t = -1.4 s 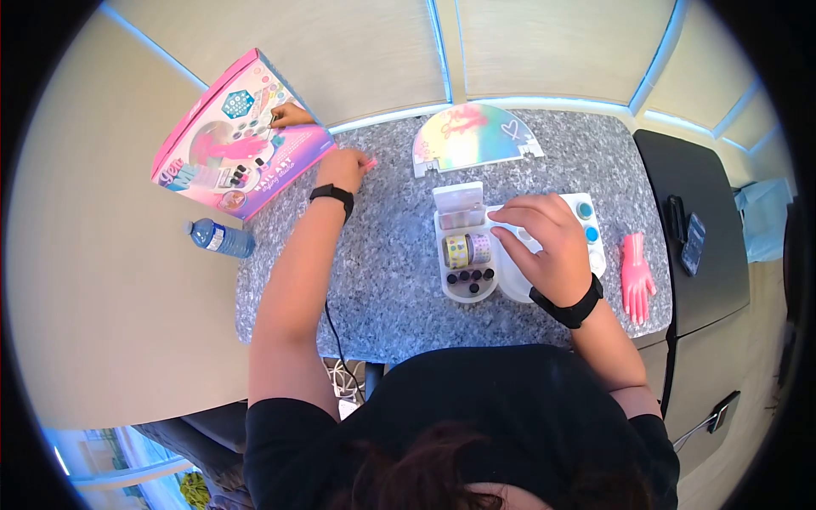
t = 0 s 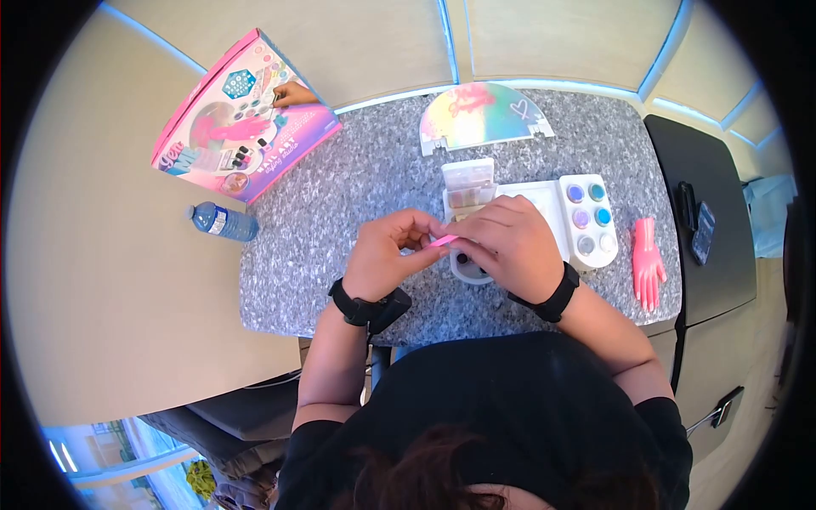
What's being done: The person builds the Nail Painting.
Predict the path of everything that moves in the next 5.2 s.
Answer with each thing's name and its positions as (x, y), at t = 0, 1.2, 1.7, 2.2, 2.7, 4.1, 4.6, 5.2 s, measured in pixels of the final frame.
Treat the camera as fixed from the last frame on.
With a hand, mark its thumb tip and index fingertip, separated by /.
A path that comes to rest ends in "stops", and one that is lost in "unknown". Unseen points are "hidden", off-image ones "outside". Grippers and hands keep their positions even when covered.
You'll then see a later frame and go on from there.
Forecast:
small pink nail file: (444, 240) (507, 239) (513, 194) (497, 192) (497, 179) stops
pink practice hand: (646, 264) (646, 264) (646, 264) (646, 264) (646, 264) (531, 205) (517, 183) (529, 204)
left hand: (443, 249)/(442, 231) (465, 255)/(444, 207) (447, 242)/(401, 178) (442, 239)/(430, 194) (430, 239)/(414, 195) (433, 222)/(419, 182) (412, 148)/(405, 138) (396, 127)/(406, 120)
right hand: (459, 247)/(452, 230) (502, 252)/(511, 235) (505, 196)/(514, 190) (491, 196)/(500, 194) (630, 228)/(646, 193) (522, 241)/(530, 195) (490, 221)/(512, 169) (586, 90)/(567, 98)

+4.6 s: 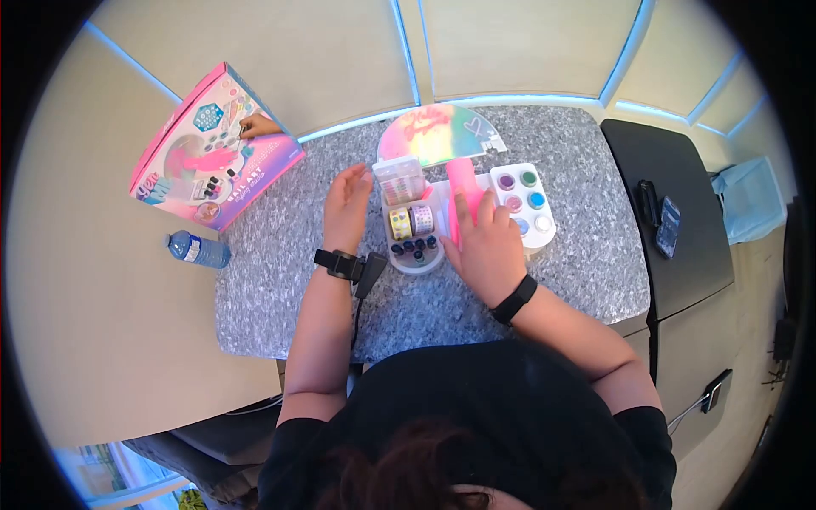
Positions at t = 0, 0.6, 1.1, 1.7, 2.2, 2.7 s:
pink practice hand: (464, 199) (471, 218) stops
holographic semicircular backboard: (437, 134) (437, 134) (440, 137) (461, 141) (464, 153) (467, 161)
left hand: (367, 173)/(362, 163) (355, 153)/(365, 145) (380, 160)/(386, 152) (379, 171)/(386, 158) (382, 178)/(390, 170) (380, 187)/(386, 176)
right hand: (445, 237)/(462, 186) (537, 102)/(521, 112) (512, 133)/(506, 136) (531, 157)/(526, 153) (535, 169)/(530, 167) (536, 177)/(530, 174)

